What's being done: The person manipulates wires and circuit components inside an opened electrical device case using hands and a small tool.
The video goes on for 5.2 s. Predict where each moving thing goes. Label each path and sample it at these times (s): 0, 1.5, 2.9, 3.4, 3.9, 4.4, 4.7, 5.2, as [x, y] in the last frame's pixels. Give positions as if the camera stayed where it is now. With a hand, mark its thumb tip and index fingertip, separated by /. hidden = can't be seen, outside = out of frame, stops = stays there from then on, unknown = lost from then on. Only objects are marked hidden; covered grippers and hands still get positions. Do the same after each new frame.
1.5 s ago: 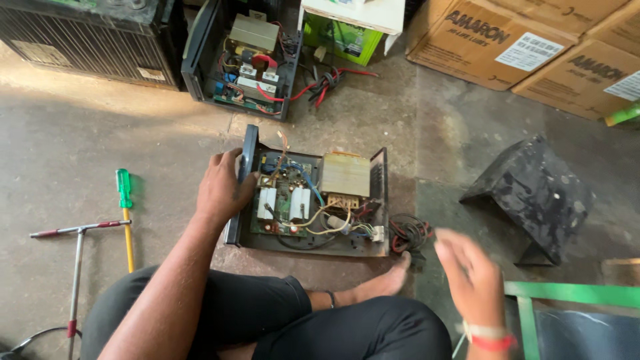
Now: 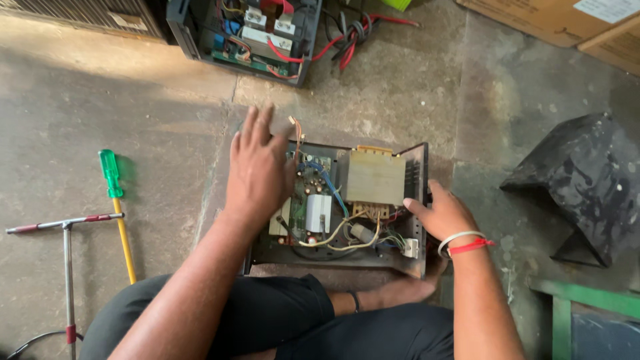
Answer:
multicolored wire bundle with connectors: [298, 138] [298, 138] [241, 120] [292, 143] [296, 145] [328, 156] [320, 170] [319, 169]
left hand: [289, 167]/[285, 129] [285, 180]/[301, 138] [246, 123]/[249, 116] [293, 154]/[301, 145] [305, 151]/[316, 143] [332, 167]/[328, 158] [324, 165]/[323, 166] [319, 171]/[314, 171]
right hand: [408, 203]/[423, 193] [406, 203]/[423, 203] stops

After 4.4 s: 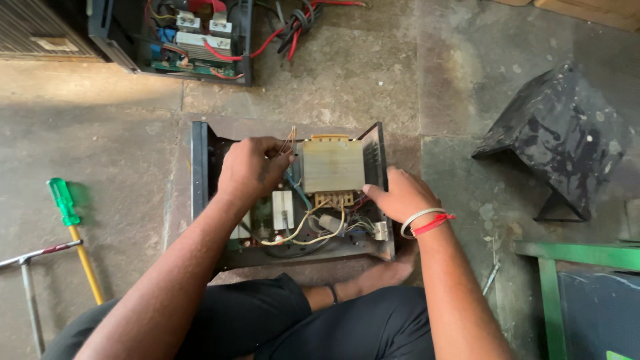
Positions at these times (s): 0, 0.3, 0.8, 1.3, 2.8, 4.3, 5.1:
multicolored wire bundle with connectors: [288, 148] [285, 163] [286, 163] [289, 166] [278, 152] [284, 152] [259, 145]
left hand: [288, 159]/[284, 150] [283, 158]/[284, 159] [281, 165]/[277, 165] [279, 170]/[279, 169] [279, 161]/[286, 158] [276, 170]/[280, 149] [260, 162]/[268, 142]

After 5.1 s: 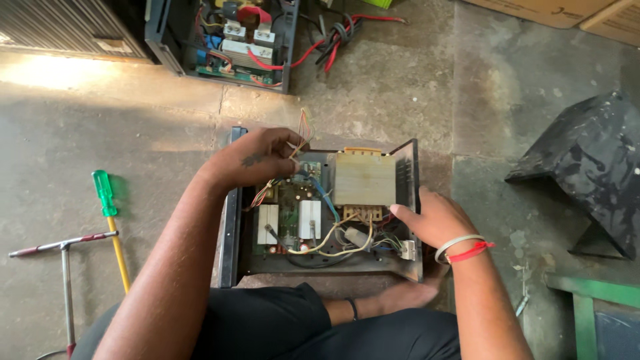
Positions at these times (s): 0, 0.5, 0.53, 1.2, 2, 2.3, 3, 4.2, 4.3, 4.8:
multicolored wire bundle with connectors: [294, 152] [282, 142] [281, 140] [280, 140] [259, 131] [273, 133] [280, 137] stops
left hand: [294, 169]/[302, 150] [287, 156]/[281, 133] [287, 153]/[280, 133] [290, 137]/[289, 137] [265, 129]/[262, 132] [276, 134]/[269, 141] [281, 140]/[276, 141] [283, 142]/[276, 144] stops
right hand: [394, 208]/[411, 202] [393, 208]/[408, 199] [392, 208]/[407, 199] [393, 209]/[408, 200] [395, 210]/[409, 200] [394, 209]/[410, 198] [393, 210]/[408, 200] [394, 256]/[387, 251] [391, 258]/[384, 253] [386, 260]/[379, 259]

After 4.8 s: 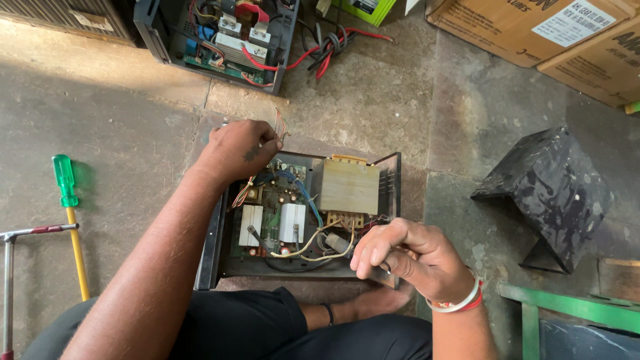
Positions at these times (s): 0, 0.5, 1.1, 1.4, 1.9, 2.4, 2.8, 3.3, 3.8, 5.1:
multicolored wire bundle with connectors: [277, 140] [264, 129] [294, 140] [302, 157] [302, 167] [304, 169] [305, 172] [304, 170] [302, 172] [308, 165]
thin metal wire tool: [385, 267] [347, 251] [312, 296] [312, 296] [314, 295] [316, 295] [316, 298] [312, 303] stops
left hand: [277, 146]/[269, 147] [268, 134]/[259, 136] [297, 146]/[296, 140] [308, 151]/[299, 163] [301, 166]/[300, 165] [301, 168]/[298, 163] [300, 167]/[296, 165] [304, 166]/[294, 168] [298, 161]/[291, 164] [313, 188]/[323, 153]
right hand: [386, 261]/[379, 260] [358, 244]/[353, 238] [330, 291]/[331, 287] [331, 289]/[330, 285] [336, 287]/[335, 286] [335, 290]/[336, 289] [335, 294]/[338, 292] [332, 297]/[332, 295] stops

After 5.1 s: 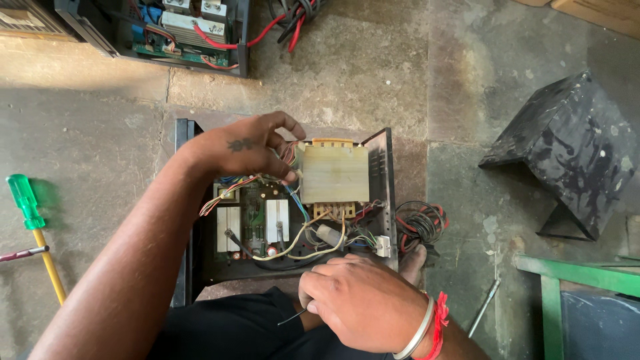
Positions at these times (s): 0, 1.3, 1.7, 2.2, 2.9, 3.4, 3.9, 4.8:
multicolored wire bundle with connectors: [284, 158] [270, 137] [271, 137] [272, 136] [282, 158] [281, 162] [287, 163] hidden
thin metal wire tool: [293, 317] [292, 323] [293, 323] [294, 322] [291, 322] [292, 321] [294, 321] [283, 329]
left hand: [290, 183]/[300, 141] [274, 151]/[299, 115] [276, 153]/[300, 116] [278, 148]/[295, 109] [278, 149]/[283, 146] [280, 153]/[283, 146] [278, 151]/[285, 149] [279, 156]/[277, 158]
right hand: [314, 309]/[318, 304] [318, 315]/[317, 314] [316, 316]/[319, 313] [316, 316]/[319, 312] [314, 313]/[315, 312] [316, 313]/[316, 312] [317, 312]/[318, 311] [307, 320]/[308, 313]

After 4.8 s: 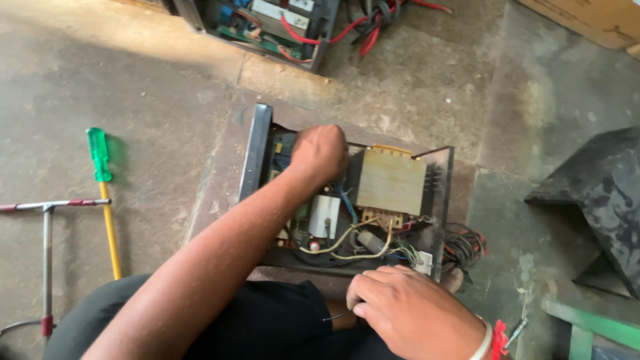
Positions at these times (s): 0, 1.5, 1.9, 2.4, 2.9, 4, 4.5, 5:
left hand: [340, 153]/[337, 155] [337, 157]/[334, 159] [337, 155]/[336, 156] [335, 153]/[337, 156] [335, 155]/[336, 154] [326, 181]/[327, 174] [334, 175]/[330, 163] [366, 178]/[365, 171]
right hand: [361, 312]/[361, 306] [357, 313]/[358, 308] [354, 314]/[356, 305] [351, 310]/[354, 304] [352, 309]/[354, 303] [347, 300]/[350, 292] unknown

